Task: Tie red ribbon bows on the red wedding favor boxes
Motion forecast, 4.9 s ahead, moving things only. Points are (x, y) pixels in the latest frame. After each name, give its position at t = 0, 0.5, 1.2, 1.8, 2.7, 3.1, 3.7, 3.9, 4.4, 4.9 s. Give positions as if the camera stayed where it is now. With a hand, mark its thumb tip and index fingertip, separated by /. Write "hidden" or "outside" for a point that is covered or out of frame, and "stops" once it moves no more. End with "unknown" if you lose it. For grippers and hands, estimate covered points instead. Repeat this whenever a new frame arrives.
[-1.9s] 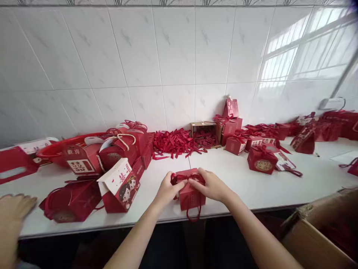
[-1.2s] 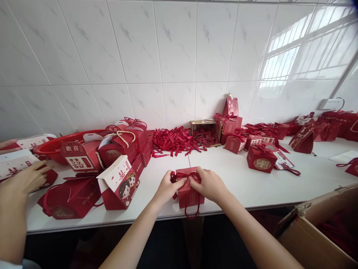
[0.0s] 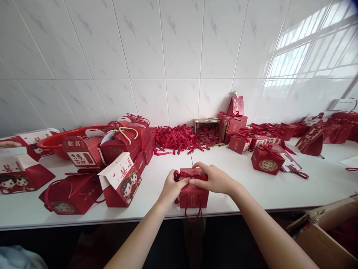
red square favor box with cord handles: (194, 191) (195, 188) (202, 192) (198, 193) (197, 194) (195, 195) stops
red satin ribbon: (191, 176) (193, 177) (202, 173) (203, 171) (191, 173) (194, 173) (191, 174) (186, 173) (196, 168) (196, 170)
left hand: (190, 176)/(183, 176) (174, 174)/(169, 182) (202, 180)/(202, 176) (199, 167)/(196, 172) (189, 169)/(180, 180) (198, 163)/(195, 175) (187, 175)/(192, 169) (179, 163)/(180, 172) (207, 139)/(211, 158) (190, 173)/(191, 173)
right hand: (191, 182)/(195, 175) (205, 174)/(214, 181) (207, 165)/(210, 174) (207, 172)/(205, 172) (198, 170)/(198, 175) (193, 179)/(188, 182) (195, 171)/(191, 176) (195, 169)/(192, 175) (191, 175)/(193, 184) (195, 169)/(198, 170)

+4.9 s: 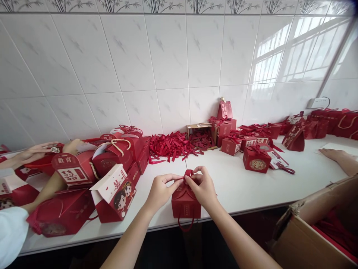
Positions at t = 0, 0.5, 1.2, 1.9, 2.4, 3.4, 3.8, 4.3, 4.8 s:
red satin ribbon: (188, 176) (187, 179) (187, 177) (189, 183) (186, 183) (182, 188) (181, 189) (181, 190) (190, 183)
left hand: (182, 180)/(184, 180) (183, 181)/(185, 180) (185, 185)/(185, 180) (186, 184)/(187, 185) (182, 183)/(185, 183) (177, 185)/(181, 184) (185, 183)/(186, 184) (187, 181)/(179, 189) (192, 178)/(190, 183)
right hand: (187, 176)/(190, 176) (190, 182)/(185, 181) (188, 179)/(183, 184) (199, 186)/(194, 183) (190, 180)/(187, 180) (196, 189)/(181, 194) (193, 190)/(180, 194) (194, 189)/(180, 195) (196, 183)/(193, 184)

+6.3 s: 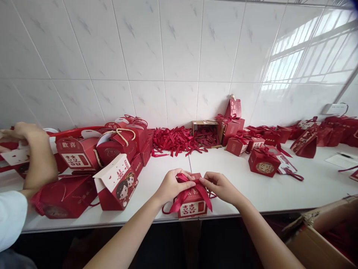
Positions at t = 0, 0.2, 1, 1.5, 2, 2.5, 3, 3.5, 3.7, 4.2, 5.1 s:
red square favor box with cord handles: (191, 200) (192, 199) (192, 199) (192, 200) (191, 202) (243, 159) stops
red satin ribbon: (195, 182) (195, 181) (197, 182) (188, 182) (190, 183) (244, 150) stops
red and cream favor box with cartoon couple: hidden hidden hidden hidden (28, 119) (28, 119) (28, 119) (153, 170) (165, 168) (170, 162) (176, 168)
left hand: (196, 183)/(192, 180) (195, 177)/(191, 180) (197, 184)/(192, 181) (193, 171)/(188, 179) (193, 171)/(183, 179) (183, 182)/(178, 170) (178, 188)/(177, 175) (159, 168)/(145, 157) (170, 170)/(159, 160) (160, 151)/(150, 136) (173, 160)/(174, 165)
right hand: (200, 178)/(208, 188) (200, 177)/(207, 185) (204, 175)/(213, 183) (190, 180)/(190, 181) (192, 184)/(195, 190) (225, 164)/(226, 159) (200, 189)/(199, 180) (192, 186)/(190, 178) (173, 172)/(178, 157) (175, 153)/(170, 148) (194, 155)/(188, 151)

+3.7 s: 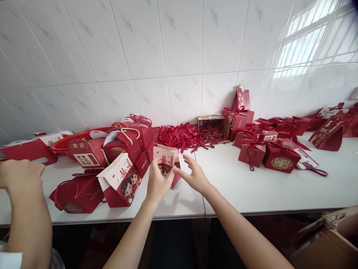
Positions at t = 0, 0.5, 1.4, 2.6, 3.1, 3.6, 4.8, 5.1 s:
red and cream favor box with cartoon couple: (167, 166) (173, 160) (179, 166) (177, 144) stops
dark red handle strap: hidden hidden (194, 151) (193, 118) (191, 139) (192, 136) (207, 146) (204, 143)
left hand: (174, 168)/(162, 158) (163, 149)/(154, 134) (178, 158)/(179, 162) (177, 136)/(178, 141) (176, 118)/(180, 112) (188, 127)/(196, 125) (179, 145)/(181, 130) (178, 140)/(177, 141)
right hand: (176, 170)/(182, 155) (179, 151)/(174, 145) (199, 151)/(193, 148) (198, 122)/(196, 121) (199, 124)/(192, 125) (200, 130)/(188, 129) (211, 141)/(210, 154) (208, 137)/(205, 147)

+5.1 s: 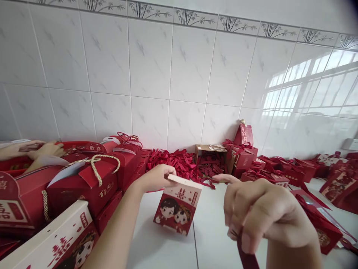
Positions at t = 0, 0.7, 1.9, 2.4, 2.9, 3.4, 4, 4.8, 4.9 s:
red and cream favor box with cartoon couple: (178, 205) (208, 194) (210, 172) (212, 177) (217, 179) (197, 212) (204, 202) (239, 187) (236, 180)
dark red handle strap: (247, 254) (194, 197) (187, 200) (197, 203) (200, 193) (198, 249) (212, 233) (211, 196) (209, 186)
left hand: (177, 184)/(174, 184) (196, 166)/(194, 164) (200, 169)/(204, 161) (205, 173)/(209, 164) (213, 189)/(218, 152) (195, 223)/(226, 203) (205, 203)/(213, 213) (192, 192)/(202, 171) (189, 183)/(196, 175)
right hand: (255, 237)/(250, 266) (219, 175)/(214, 177) (220, 169)/(211, 170) (224, 166)/(217, 170) (226, 166)/(238, 159) (225, 210)/(240, 202) (219, 215)/(235, 205) (236, 173)/(251, 169) (234, 170)/(248, 166)

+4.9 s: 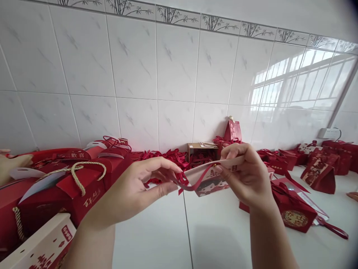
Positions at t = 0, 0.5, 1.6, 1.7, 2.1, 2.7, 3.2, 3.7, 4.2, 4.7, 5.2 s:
red and cream favor box with cartoon couple: (211, 178) (202, 188) (202, 182) (204, 183) (209, 180) (207, 181) (204, 169) (202, 171) (192, 188) (192, 193) (188, 194)
dark red handle strap: (194, 185) (172, 184) (184, 188) (186, 190) (189, 192) (189, 193) (189, 195) (186, 190) (185, 168) (184, 166) (179, 159)
left hand: (174, 184)/(181, 176) (161, 162)/(151, 159) (192, 181)/(201, 169) (193, 183)/(205, 172) (195, 185)/(209, 172) (192, 187)/(206, 196) (192, 185)/(214, 181) (188, 182)/(193, 170) (188, 175)/(179, 159) (188, 174)/(181, 157) (186, 166)/(175, 148)
right hand: (218, 167)/(230, 162) (211, 189)/(224, 183) (209, 189)/(219, 184) (209, 190)/(219, 185) (209, 187)/(217, 185) (205, 188)/(211, 187) (211, 184)/(227, 187) (210, 184)/(225, 187) (198, 181)/(214, 178) (197, 180)/(217, 178) (192, 167)/(209, 165)

